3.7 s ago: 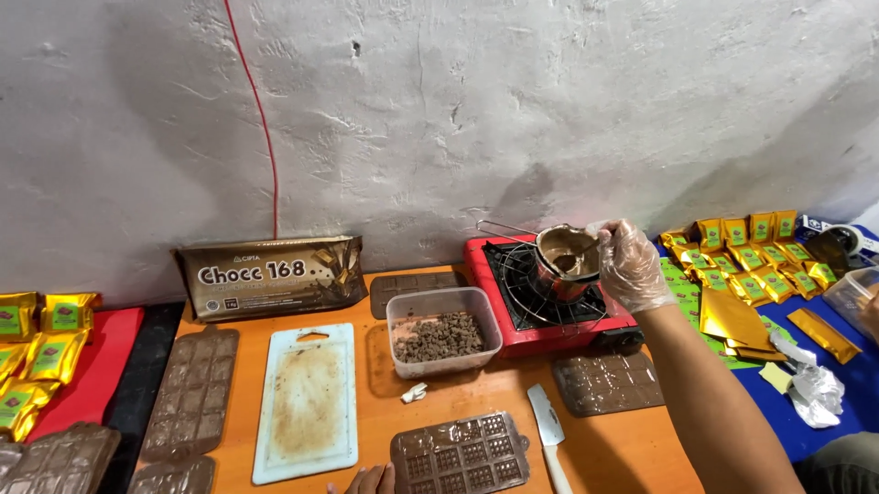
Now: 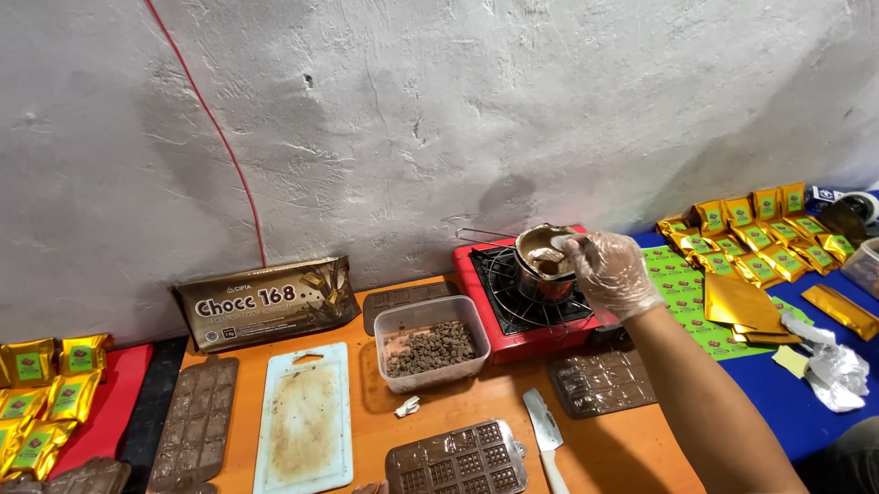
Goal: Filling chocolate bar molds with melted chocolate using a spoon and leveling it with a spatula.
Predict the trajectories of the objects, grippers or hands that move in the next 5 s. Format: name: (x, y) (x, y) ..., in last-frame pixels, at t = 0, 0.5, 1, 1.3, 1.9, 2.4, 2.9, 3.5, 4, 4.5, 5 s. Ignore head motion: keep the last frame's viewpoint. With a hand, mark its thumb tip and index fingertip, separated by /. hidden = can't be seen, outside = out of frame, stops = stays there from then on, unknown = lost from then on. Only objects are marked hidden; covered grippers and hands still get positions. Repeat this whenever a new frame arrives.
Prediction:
metal spoon: (554, 255) (554, 258) (562, 255) (569, 257) (471, 321) (433, 318) (429, 326) (420, 334) (424, 329) (418, 329) (433, 324)
right hand: (567, 245)/(569, 247) (564, 245)/(566, 249) (582, 241)/(577, 243) (593, 234)/(591, 242) (514, 303)/(505, 297) (446, 304)/(442, 304) (436, 303)/(434, 308) (412, 312)/(420, 318) (429, 306)/(424, 304) (422, 308)/(422, 312) (440, 299)/(439, 304)

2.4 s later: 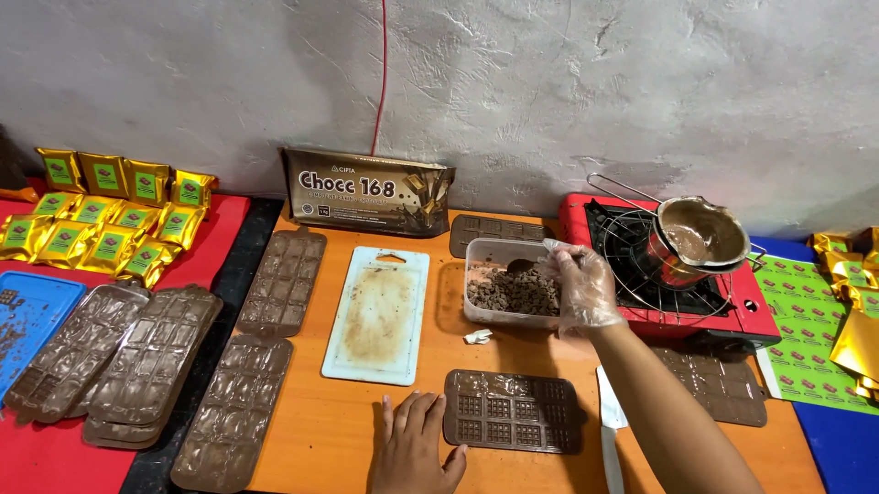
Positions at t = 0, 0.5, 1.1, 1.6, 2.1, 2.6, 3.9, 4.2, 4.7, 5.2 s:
metal spoon: (537, 263) (528, 270) (517, 274) (522, 271) (516, 269) (534, 269) (546, 273) (561, 262) (590, 251) (627, 244)
right hand: (557, 253)/(551, 252) (544, 248)/(539, 253) (516, 250)/(521, 258) (536, 250)/(530, 245) (527, 249)/(526, 253) (552, 245)/(548, 250) (582, 249)/(588, 244) (607, 248)/(615, 242) (651, 238)/(659, 236) (694, 236)/(709, 234)

